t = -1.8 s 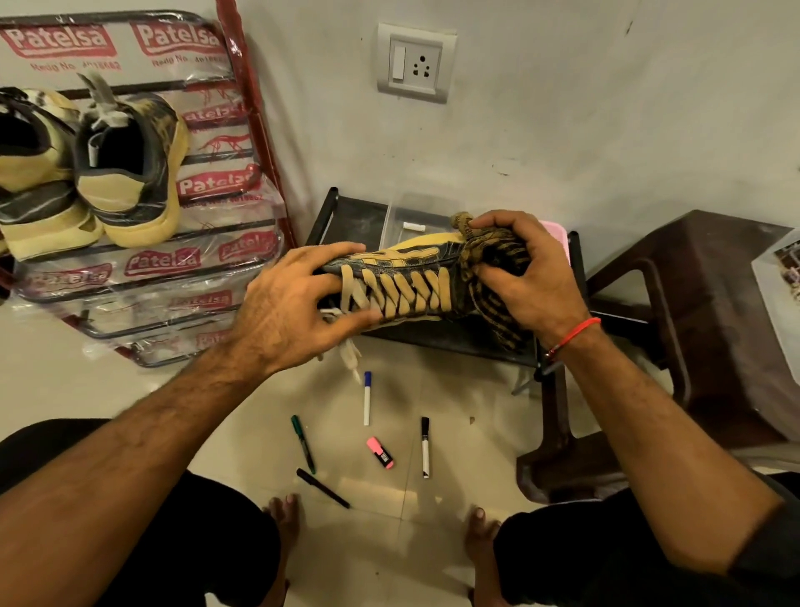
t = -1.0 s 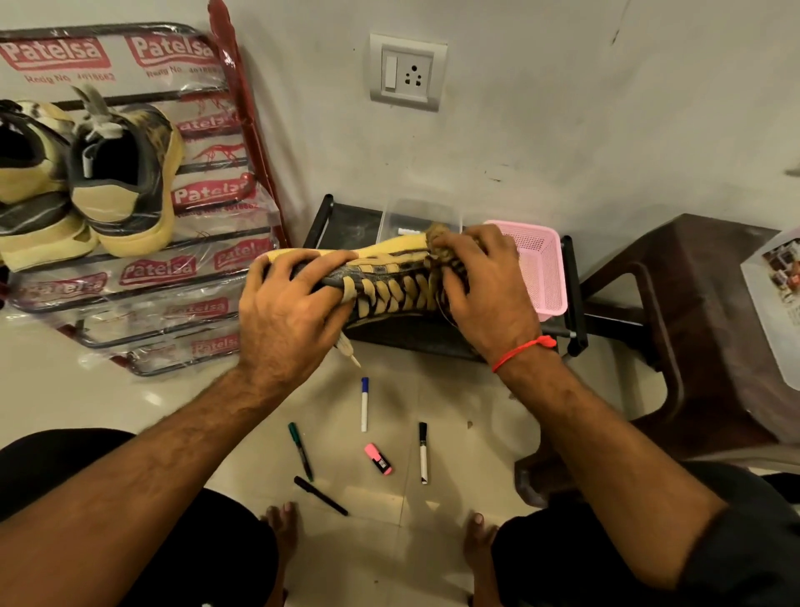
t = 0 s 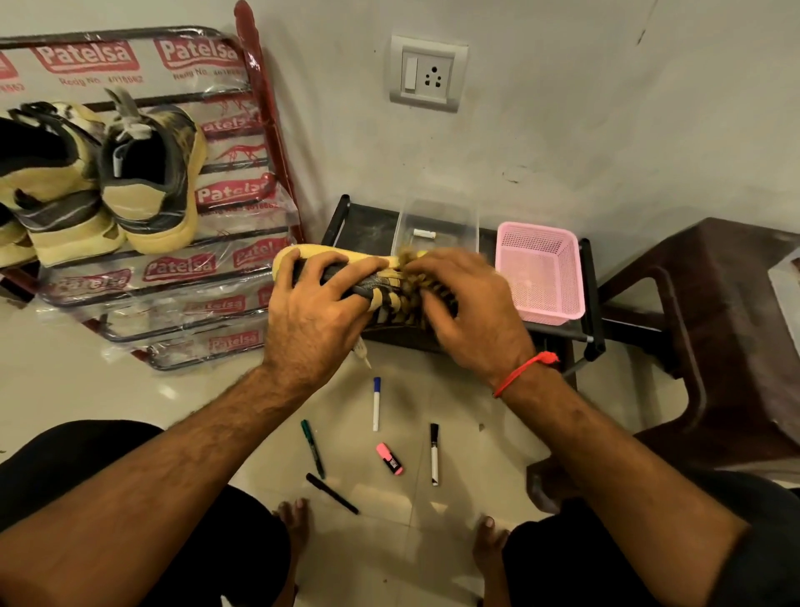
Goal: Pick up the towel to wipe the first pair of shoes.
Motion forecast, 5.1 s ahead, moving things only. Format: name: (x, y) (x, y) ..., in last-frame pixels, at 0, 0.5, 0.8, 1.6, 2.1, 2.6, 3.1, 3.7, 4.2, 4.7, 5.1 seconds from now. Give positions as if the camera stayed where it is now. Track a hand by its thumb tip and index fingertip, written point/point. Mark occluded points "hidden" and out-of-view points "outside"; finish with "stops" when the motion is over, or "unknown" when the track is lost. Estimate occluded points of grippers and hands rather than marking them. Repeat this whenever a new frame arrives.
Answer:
dark grey sneaker with yellow sole and stripes: (390, 285) (378, 295) (376, 296) (385, 289) (380, 283) (386, 294) (392, 315) (376, 309) (365, 297) (381, 305) (388, 318)
black and yellow checked towel: (425, 294) (432, 311) (429, 312) (447, 288) (451, 316) (459, 299) (504, 368) (453, 312) (473, 287) (450, 293) (448, 293)
left hand: (371, 302)/(359, 298) (381, 308)/(373, 283) (378, 311)/(365, 294) (350, 282)/(346, 279) (335, 259)/(331, 255) (357, 271)/(354, 267) (359, 282)/(354, 279) (337, 268)/(337, 266) (325, 260)/(327, 264) (341, 264)/(351, 273) (363, 273)/(370, 275)
right hand: (418, 297)/(405, 268) (415, 295)/(399, 260) (416, 298)/(402, 266) (464, 283)/(450, 255) (447, 296)/(437, 266) (458, 285)/(446, 258) (459, 307)/(464, 311) (454, 298)/(438, 274) (471, 253)/(468, 224) (447, 293)/(446, 244) (445, 275)/(441, 255)

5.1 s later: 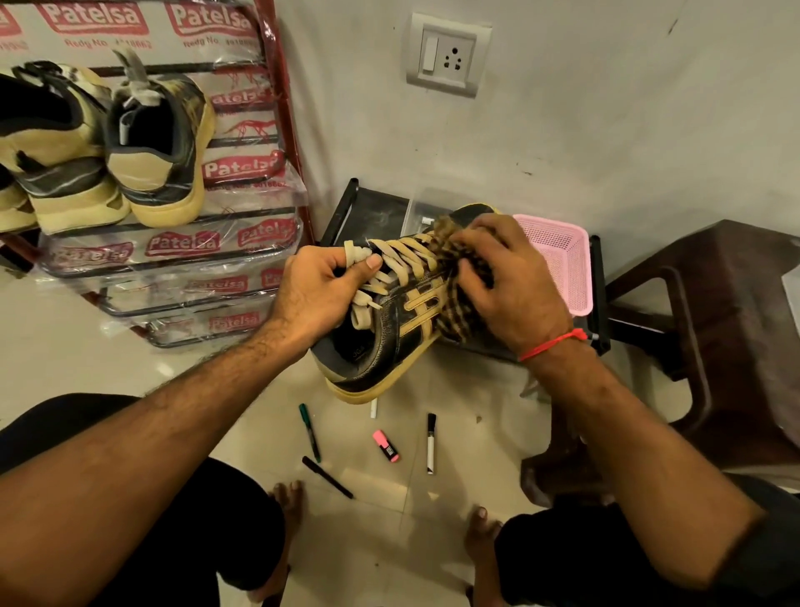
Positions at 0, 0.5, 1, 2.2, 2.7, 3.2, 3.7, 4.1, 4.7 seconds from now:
dark grey sneaker with yellow sole and stripes: (398, 304) (401, 305) (401, 309) (401, 288) (393, 272) (376, 325) (398, 314) (386, 307) (398, 310)
black and yellow checked towel: (460, 282) (473, 266) (482, 265) (353, 345) (378, 358) (395, 333) (478, 276) (473, 285) (509, 273)
left hand: (374, 257)/(381, 260) (373, 256)/(378, 258) (371, 259)/(379, 262) (355, 266)/(356, 288) (357, 249)/(358, 272) (365, 263)/(369, 278) (365, 259)/(375, 270) (358, 261)/(367, 263) (363, 267)/(368, 267)
right hand: (458, 263)/(455, 242) (460, 269)/(458, 250) (479, 262)/(475, 244) (353, 353)/(345, 333) (382, 322)/(375, 299) (411, 352)/(376, 282) (479, 271)/(479, 237) (462, 278)/(464, 246) (511, 268)/(503, 235)

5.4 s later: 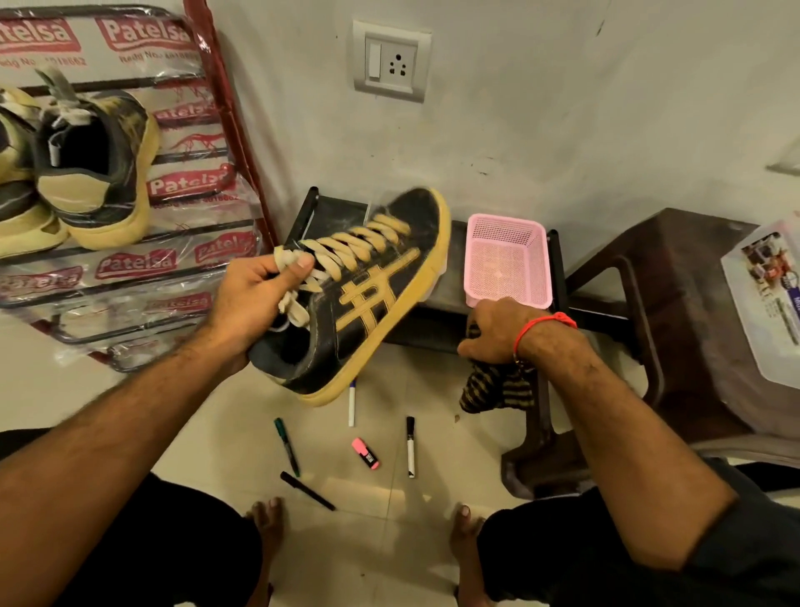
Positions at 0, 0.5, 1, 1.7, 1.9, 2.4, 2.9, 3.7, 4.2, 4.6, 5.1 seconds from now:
dark grey sneaker with yellow sole and stripes: (356, 294) (342, 317) (344, 312) (338, 289) (331, 296) (330, 298) (344, 312) (352, 307) (401, 348) (409, 374) (402, 324)
black and yellow checked towel: (496, 382) (419, 293) (273, 418) (314, 365) (360, 336) (364, 341) (424, 302) (406, 310) (467, 269) (424, 272) (462, 244)
left hand: (307, 259)/(318, 266) (304, 268)/(313, 288) (298, 271)/(299, 290) (295, 275)/(290, 285) (287, 273)/(287, 284) (296, 265)/(291, 288) (320, 259)/(329, 277) (316, 245)/(331, 280) (309, 330)/(378, 301) (367, 333)/(376, 329) (380, 338)/(361, 307)
right hand: (460, 345)/(476, 337) (418, 269)/(412, 248) (287, 424)/(253, 409) (315, 382)/(311, 370) (339, 351)/(343, 344) (338, 345)/(327, 333) (421, 273)/(405, 255) (410, 275)/(391, 259) (472, 237)/(464, 214) (426, 277)/(424, 257) (467, 245)/(466, 227)

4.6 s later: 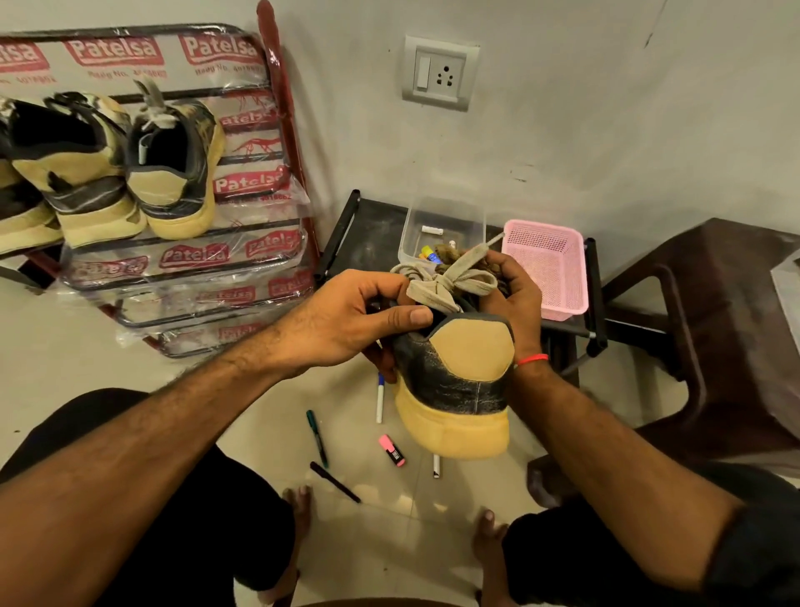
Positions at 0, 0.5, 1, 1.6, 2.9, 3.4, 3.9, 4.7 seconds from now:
dark grey sneaker with yellow sole and stripes: (452, 363) (446, 316) (382, 338) (385, 321) (369, 337) (383, 342) (336, 301) (250, 159)
black and yellow checked towel: (469, 269) (505, 244) (432, 313) (434, 338) (378, 364) (476, 328) (436, 330) (420, 277)
left hand: (420, 318)/(424, 318) (431, 324)/(410, 298) (407, 315)/(392, 307) (411, 305)/(400, 298) (376, 266)/(370, 290) (384, 265)/(381, 291) (348, 233)/(342, 244) (250, 189)/(247, 170)
right hand: (469, 273)/(469, 254) (510, 245)/(510, 228) (429, 309)/(415, 286) (431, 297)/(417, 272) (384, 348)/(375, 330) (445, 273)/(451, 269) (406, 289)/(403, 260) (405, 214)/(408, 201)

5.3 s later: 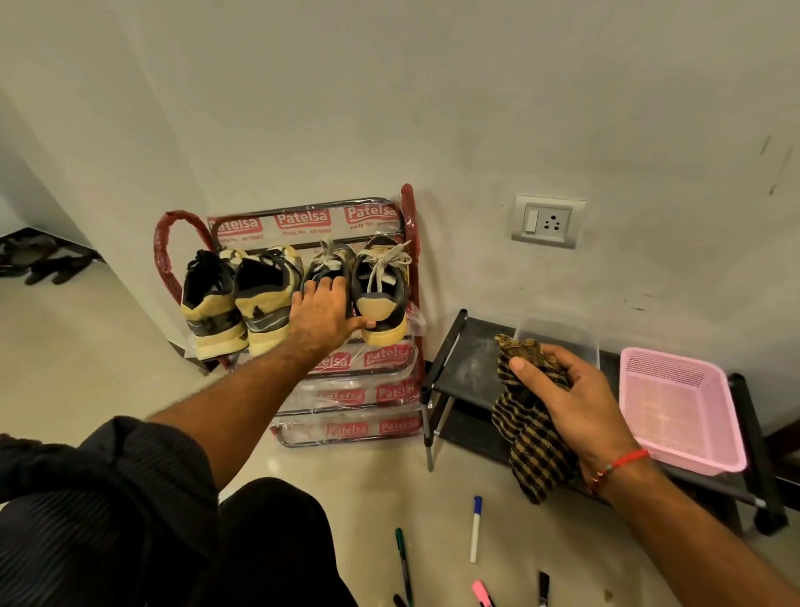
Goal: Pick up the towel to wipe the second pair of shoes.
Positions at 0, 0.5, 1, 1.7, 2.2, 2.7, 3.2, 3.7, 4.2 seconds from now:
dark grey sneaker with yellow sole and stripes: (330, 282) (320, 275) (301, 266) (506, 448) (504, 428) (518, 432) (515, 451) (518, 468) (517, 471)
black and yellow checked towel: (532, 419) (539, 424) (557, 418) (600, 447) (547, 443) (550, 426) (544, 447) (531, 435) (527, 438)
left hand: (371, 320)/(342, 288) (329, 263)/(324, 265) (300, 184)/(292, 209) (503, 438)/(513, 409) (505, 432)/(511, 394) (511, 433)/(525, 397) (509, 435)/(524, 407) (505, 444)/(525, 425) (508, 441)/(526, 427)
right hand: (518, 359)/(519, 345) (524, 363)/(526, 348) (571, 350)/(552, 342) (595, 440)/(613, 380) (557, 432)/(552, 389) (560, 409)/(561, 375) (544, 442)/(544, 394) (520, 450)/(516, 408) (514, 466)/(507, 428)

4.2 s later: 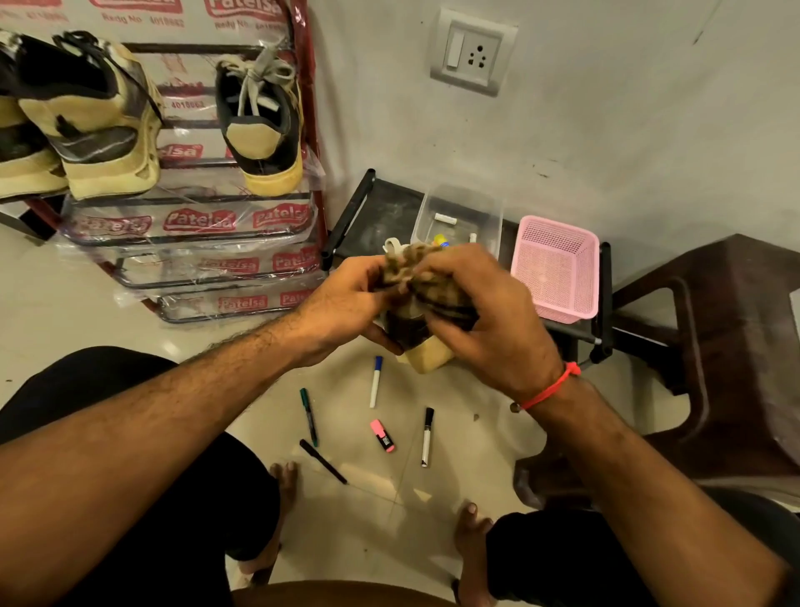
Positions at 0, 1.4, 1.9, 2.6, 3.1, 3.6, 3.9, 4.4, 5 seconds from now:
dark grey sneaker with yellow sole and stripes: (415, 325) (407, 372) (380, 300) (371, 316) (384, 297) (377, 356) (360, 289) (360, 310) (384, 286)
black and yellow checked towel: (428, 288) (412, 276) (389, 339) (403, 319) (378, 336) (398, 294) (381, 333) (409, 313) (459, 286)
left hand: (408, 295)/(427, 280) (390, 281)/(417, 282) (325, 245)/(355, 239) (333, 247)/(356, 239) (345, 239)/(365, 232) (368, 272)/(394, 262) (308, 251)/(323, 229) (315, 238)/(338, 226) (407, 312)/(423, 188)
right hand: (412, 316)/(408, 279) (413, 311)/(396, 265) (373, 354)/(374, 325) (384, 332)/(387, 301) (367, 354)/(371, 329) (381, 317)/(391, 295) (365, 363)/(375, 335) (400, 313)/(407, 275) (446, 275)/(465, 243)

